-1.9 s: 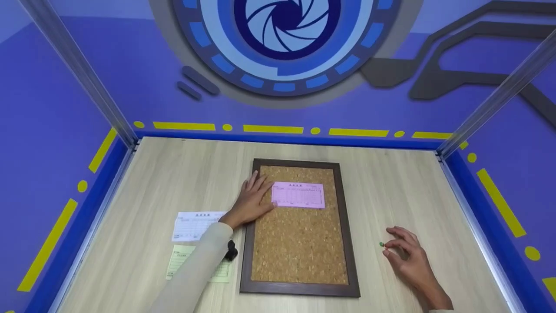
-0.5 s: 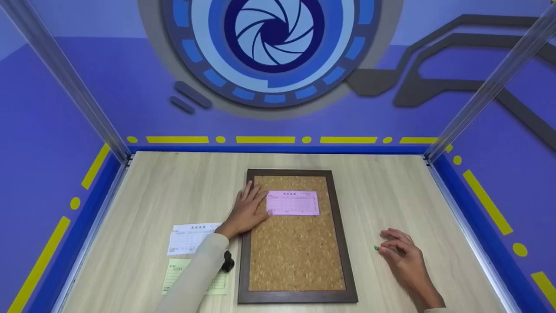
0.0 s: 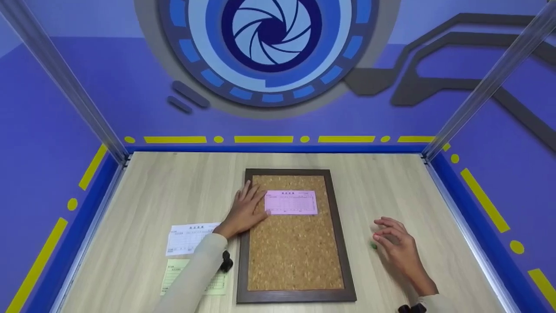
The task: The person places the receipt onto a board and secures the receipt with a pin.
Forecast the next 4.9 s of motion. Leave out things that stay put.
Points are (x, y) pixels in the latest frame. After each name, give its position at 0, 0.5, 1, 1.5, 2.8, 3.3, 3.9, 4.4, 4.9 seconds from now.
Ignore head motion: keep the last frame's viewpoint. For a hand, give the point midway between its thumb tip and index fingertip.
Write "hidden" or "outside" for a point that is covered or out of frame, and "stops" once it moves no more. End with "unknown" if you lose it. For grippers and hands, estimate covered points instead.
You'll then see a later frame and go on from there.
red push pin: (374, 236) (364, 228) (358, 223) (352, 217) (338, 208) (335, 207) (329, 205) (320, 203) (311, 200)
right hand: (378, 240) (368, 232) (361, 227) (354, 221) (341, 212) (337, 210) (331, 209) (323, 207) (314, 205)

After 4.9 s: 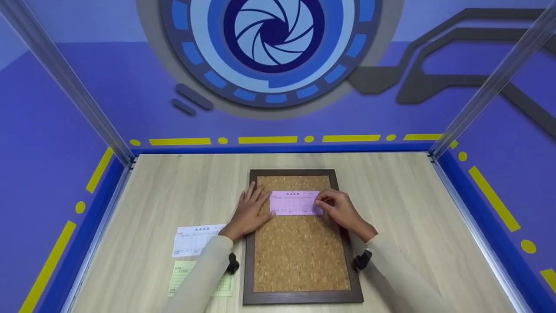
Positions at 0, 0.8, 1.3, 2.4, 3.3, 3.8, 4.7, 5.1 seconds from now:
red push pin: (316, 201) (305, 196) (301, 193) (296, 190) (295, 190) stops
right hand: (319, 205) (308, 200) (303, 198) (299, 194) stops

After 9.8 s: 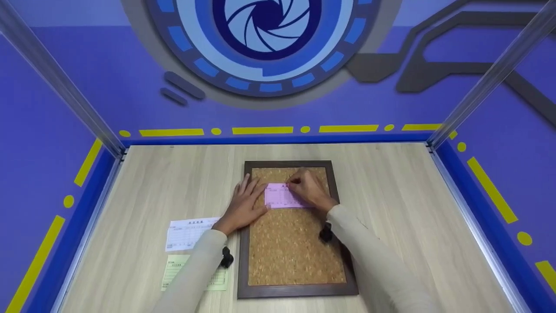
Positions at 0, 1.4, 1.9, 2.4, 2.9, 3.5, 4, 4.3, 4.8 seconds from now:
right hand: (292, 187) (300, 187) (307, 186) (311, 190) (317, 194) (323, 197) (328, 201) (332, 202) (333, 204)

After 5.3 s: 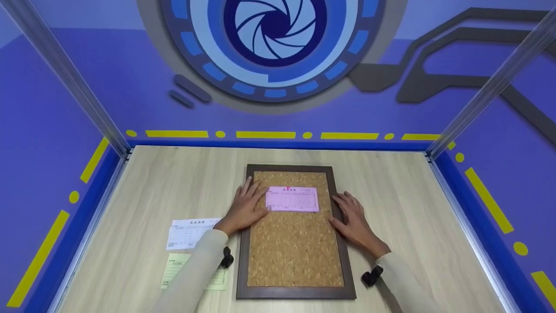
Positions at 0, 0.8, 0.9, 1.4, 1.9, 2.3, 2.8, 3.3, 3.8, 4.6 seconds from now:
left hand: (272, 200) (272, 200) (272, 200) (272, 200) (272, 200) (272, 200) (268, 201) (259, 201) (250, 202) (235, 206)

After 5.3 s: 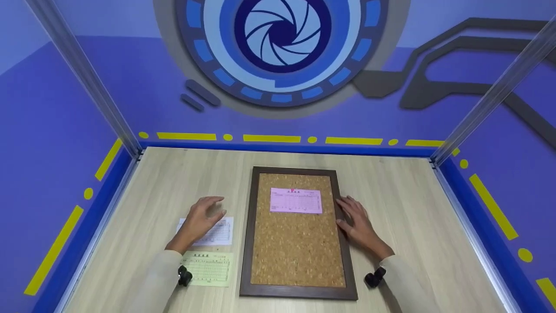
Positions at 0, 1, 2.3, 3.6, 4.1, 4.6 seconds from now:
left hand: (228, 208) (210, 212) (190, 219) (186, 223) stops

